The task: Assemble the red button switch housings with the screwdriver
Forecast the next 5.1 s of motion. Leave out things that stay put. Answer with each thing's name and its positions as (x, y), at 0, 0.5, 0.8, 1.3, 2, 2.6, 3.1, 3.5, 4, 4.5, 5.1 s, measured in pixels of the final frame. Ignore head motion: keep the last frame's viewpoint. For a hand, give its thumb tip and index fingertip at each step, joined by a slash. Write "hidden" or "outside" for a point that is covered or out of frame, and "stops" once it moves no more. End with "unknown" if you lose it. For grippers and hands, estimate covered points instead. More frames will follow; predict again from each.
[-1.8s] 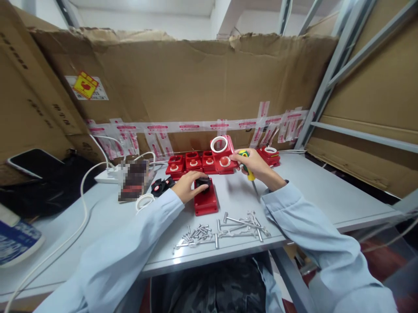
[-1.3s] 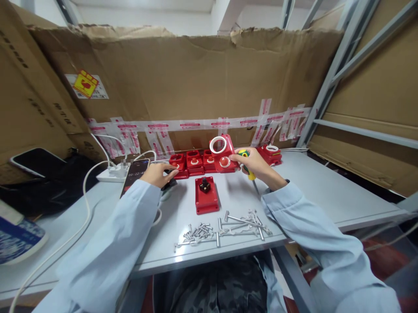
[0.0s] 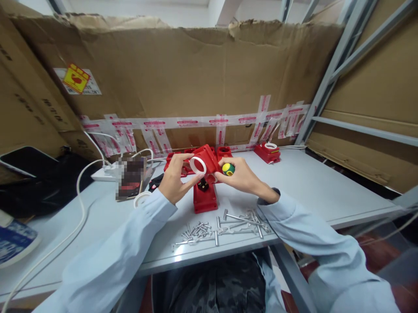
green and yellow screwdriver: (230, 170) (231, 171) (230, 175) (228, 176) (230, 171) (230, 169) (224, 181) (229, 171) (228, 175) stops
red switch housing cover: (206, 163) (213, 174) (215, 183) (211, 183) (210, 167) (210, 166) (205, 183) (209, 168) (208, 174) stops
white plastic ring: (198, 166) (203, 175) (202, 178) (200, 176) (201, 169) (201, 168) (193, 184) (199, 171) (186, 168) (143, 205) (141, 200)
left hand: (203, 174)/(195, 157) (207, 185)/(205, 157) (207, 194)/(204, 159) (201, 187)/(203, 161) (202, 181)/(202, 159) (203, 186)/(201, 164) (195, 168)/(198, 169) (204, 189)/(200, 166) (182, 163)/(189, 167) (141, 210)/(149, 197) (209, 195)/(203, 150)
right hand: (216, 173)/(219, 174) (214, 177)/(208, 161) (215, 176)/(211, 178) (207, 188)/(208, 169) (210, 186)/(214, 154) (209, 188)/(212, 155) (209, 198)/(204, 166) (209, 192)/(211, 157) (209, 193)/(211, 158) (209, 191)/(212, 159) (209, 191)/(206, 155)

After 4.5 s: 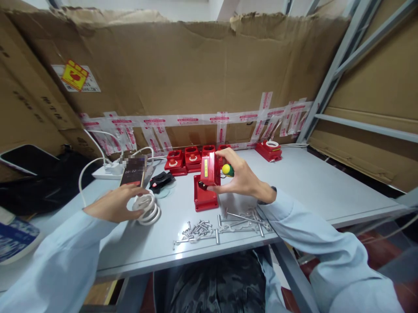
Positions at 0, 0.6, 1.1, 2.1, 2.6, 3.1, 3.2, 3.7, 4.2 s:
green and yellow screwdriver: (229, 170) (230, 173) (222, 174) (217, 186) (216, 189) (235, 186) (230, 189) (220, 190) (247, 183)
red switch housing cover: (210, 169) (209, 169) (203, 184) (203, 188) (204, 187) (214, 184) (212, 185) (211, 184) (237, 179)
red switch housing base: (206, 197) (206, 197) (206, 197) (203, 202) (204, 202) (213, 196) (212, 197) (209, 198) (236, 193)
left hand: (142, 208)/(149, 195) (209, 194)/(203, 148) (209, 186)/(197, 167) (202, 203)/(198, 181) (201, 206)/(197, 182) (202, 198)/(201, 178) (200, 196)/(201, 178) (197, 198)/(204, 179) (206, 204)/(213, 179)
right hand: (210, 189)/(213, 156) (209, 189)/(206, 153) (213, 176)/(210, 171) (209, 201)/(205, 183) (212, 201)/(209, 189) (232, 192)/(226, 186) (225, 197)/(221, 187) (210, 201)/(212, 175) (238, 193)/(240, 177)

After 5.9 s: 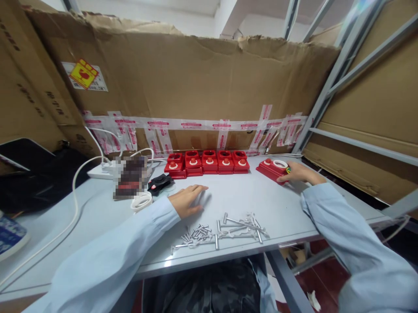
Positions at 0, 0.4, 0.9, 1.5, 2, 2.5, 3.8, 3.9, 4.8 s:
green and yellow screwdriver: hidden (274, 183) (226, 185) (230, 188) (226, 191) (213, 199) (232, 169) (231, 169) (219, 167)
red switch housing with white ring: hidden (255, 184) (203, 192) (204, 184) (196, 178) (192, 176) (205, 192) stops
small metal hammer with cord: hidden hidden hidden (218, 189) (199, 202) (195, 202) hidden hidden hidden
left hand: (200, 207)/(208, 190) (200, 206)/(208, 190) (200, 209)/(204, 177) (201, 198)/(204, 171) (194, 192)/(196, 166) (192, 188)/(192, 164) (207, 204)/(206, 181) stops

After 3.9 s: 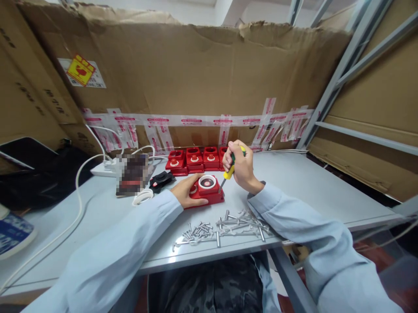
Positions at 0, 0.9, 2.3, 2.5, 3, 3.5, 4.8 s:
green and yellow screwdriver: (232, 166) (219, 164) (222, 167) (222, 168) (224, 166) (224, 167) (223, 163)
right hand: (230, 140)/(235, 154) (211, 160)/(214, 154) (218, 162)/(211, 155) (220, 170)/(210, 161) (219, 162)/(218, 159) (218, 169)/(211, 152) (219, 162)/(213, 151)

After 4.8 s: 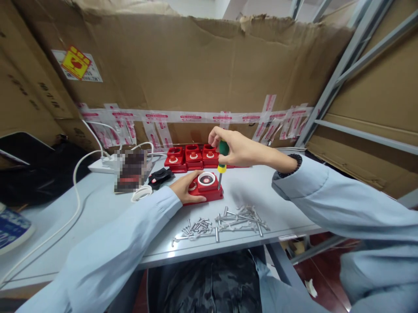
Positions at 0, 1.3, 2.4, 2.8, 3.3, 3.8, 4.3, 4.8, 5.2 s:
green and yellow screwdriver: (223, 159) (228, 161) (225, 151) (222, 152) (218, 152) (218, 154) (219, 152) (219, 152) (217, 155)
left hand: (206, 199)/(206, 176) (220, 189)/(219, 187) (206, 198)/(206, 172) stops
right hand: (218, 157)/(213, 147) (224, 158)/(216, 138) (225, 135)/(222, 128) (222, 136)/(219, 128) (218, 135)/(221, 117) (216, 139)/(214, 127) (220, 137)/(218, 126) (220, 137)/(218, 124) (213, 137)/(217, 135)

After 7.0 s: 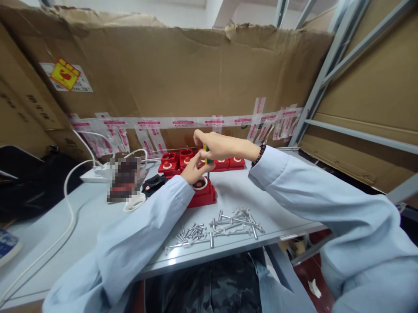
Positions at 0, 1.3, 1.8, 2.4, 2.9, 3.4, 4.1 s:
green and yellow screwdriver: (208, 157) (209, 154) (208, 154) (210, 154) (209, 153) (212, 150) (225, 143)
left hand: (212, 163)/(211, 157) (215, 165)/(210, 156) (215, 163)/(210, 157) (215, 165)/(210, 157) (214, 165)/(208, 156) (213, 168)/(213, 157) (205, 187)/(207, 185)
right hand: (203, 153)/(199, 146) (201, 152)/(204, 147) (205, 156)/(200, 145) (201, 153)/(202, 142) (204, 154)/(201, 140) (209, 147)/(203, 132) (219, 134)/(218, 115)

